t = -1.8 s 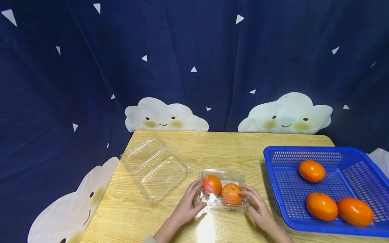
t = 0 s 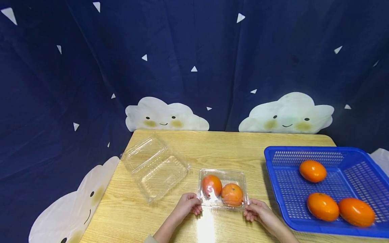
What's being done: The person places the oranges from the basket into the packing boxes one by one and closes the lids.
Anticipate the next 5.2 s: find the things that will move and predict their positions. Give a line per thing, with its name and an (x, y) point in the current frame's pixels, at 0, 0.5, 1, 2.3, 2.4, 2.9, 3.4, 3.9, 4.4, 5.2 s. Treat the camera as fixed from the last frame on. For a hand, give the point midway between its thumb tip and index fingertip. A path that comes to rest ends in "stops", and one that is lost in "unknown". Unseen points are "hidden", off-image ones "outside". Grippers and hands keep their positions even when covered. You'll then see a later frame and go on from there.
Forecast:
clear plastic box with two oranges: (222, 190) (223, 190) (223, 190) (222, 190) (222, 190) (222, 189) (223, 186) (222, 179) (221, 170) (221, 157)
left hand: (203, 204) (202, 203) (202, 203) (208, 193) (209, 193) (211, 194) (211, 190) (212, 182) (212, 174) (213, 160)
right hand: (247, 208) (247, 208) (246, 208) (237, 198) (237, 198) (236, 199) (236, 195) (235, 187) (234, 177) (233, 162)

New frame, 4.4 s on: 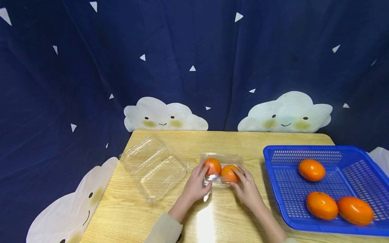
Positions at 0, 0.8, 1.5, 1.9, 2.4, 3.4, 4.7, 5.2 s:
clear plastic box with two oranges: (221, 170) (220, 157) (220, 149) (220, 147) (220, 145) stops
left hand: (212, 174) (212, 160) (212, 152) (213, 148) (213, 146) (214, 145) (194, 156) (175, 161)
right hand: (233, 176) (232, 162) (231, 153) (232, 149) (232, 147) (232, 146) (221, 158) (209, 161)

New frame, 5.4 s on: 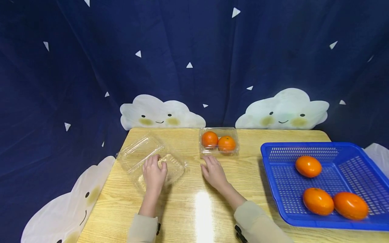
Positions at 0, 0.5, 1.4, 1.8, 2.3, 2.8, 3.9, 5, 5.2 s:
empty clear plastic clamshell box: (151, 165) (151, 165) (151, 165) (151, 165) (150, 165) (151, 165) (155, 166) (161, 164) (163, 164)
left hand: (163, 160) (142, 163) (125, 168) (124, 168) (127, 169) (128, 169) (133, 166) (139, 164) (141, 163)
right hand: (203, 161) (194, 162) (187, 161) (186, 161) (185, 162) (185, 163) (190, 170) (196, 173) (198, 175)

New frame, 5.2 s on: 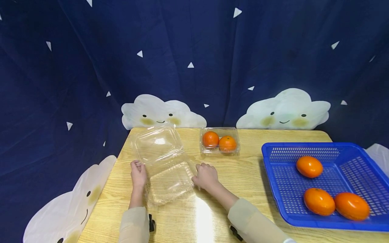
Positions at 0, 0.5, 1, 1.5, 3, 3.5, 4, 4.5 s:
empty clear plastic clamshell box: (164, 163) (168, 164) (173, 165) (177, 167) (188, 167) (194, 167) (200, 167) (205, 167)
left hand: (142, 163) (146, 162) (150, 161) (155, 161) (169, 157) (174, 156) (180, 155) (185, 153)
right hand: (198, 174) (202, 178) (206, 183) (209, 188) (220, 195) (225, 195) (230, 194) (234, 193)

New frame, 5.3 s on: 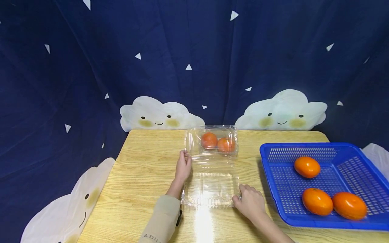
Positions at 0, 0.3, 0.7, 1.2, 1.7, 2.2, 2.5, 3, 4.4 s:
left hand: (191, 154) (193, 153) (194, 153) (194, 153) (190, 164) (191, 178) (191, 183) stops
right hand: (240, 194) (241, 192) (244, 192) (246, 193) (246, 194) (246, 195) (246, 195) (246, 194) (286, 168)

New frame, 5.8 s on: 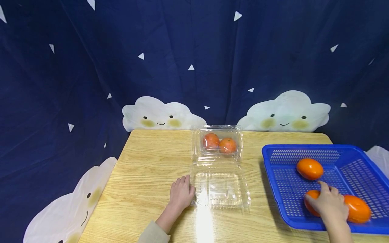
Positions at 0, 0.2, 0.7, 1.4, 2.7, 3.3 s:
orange: (319, 204) (318, 203) (316, 202) (314, 200) (296, 170) (269, 164)
right hand: (314, 189) (311, 190) (309, 193) (308, 189) (295, 165) (268, 161)

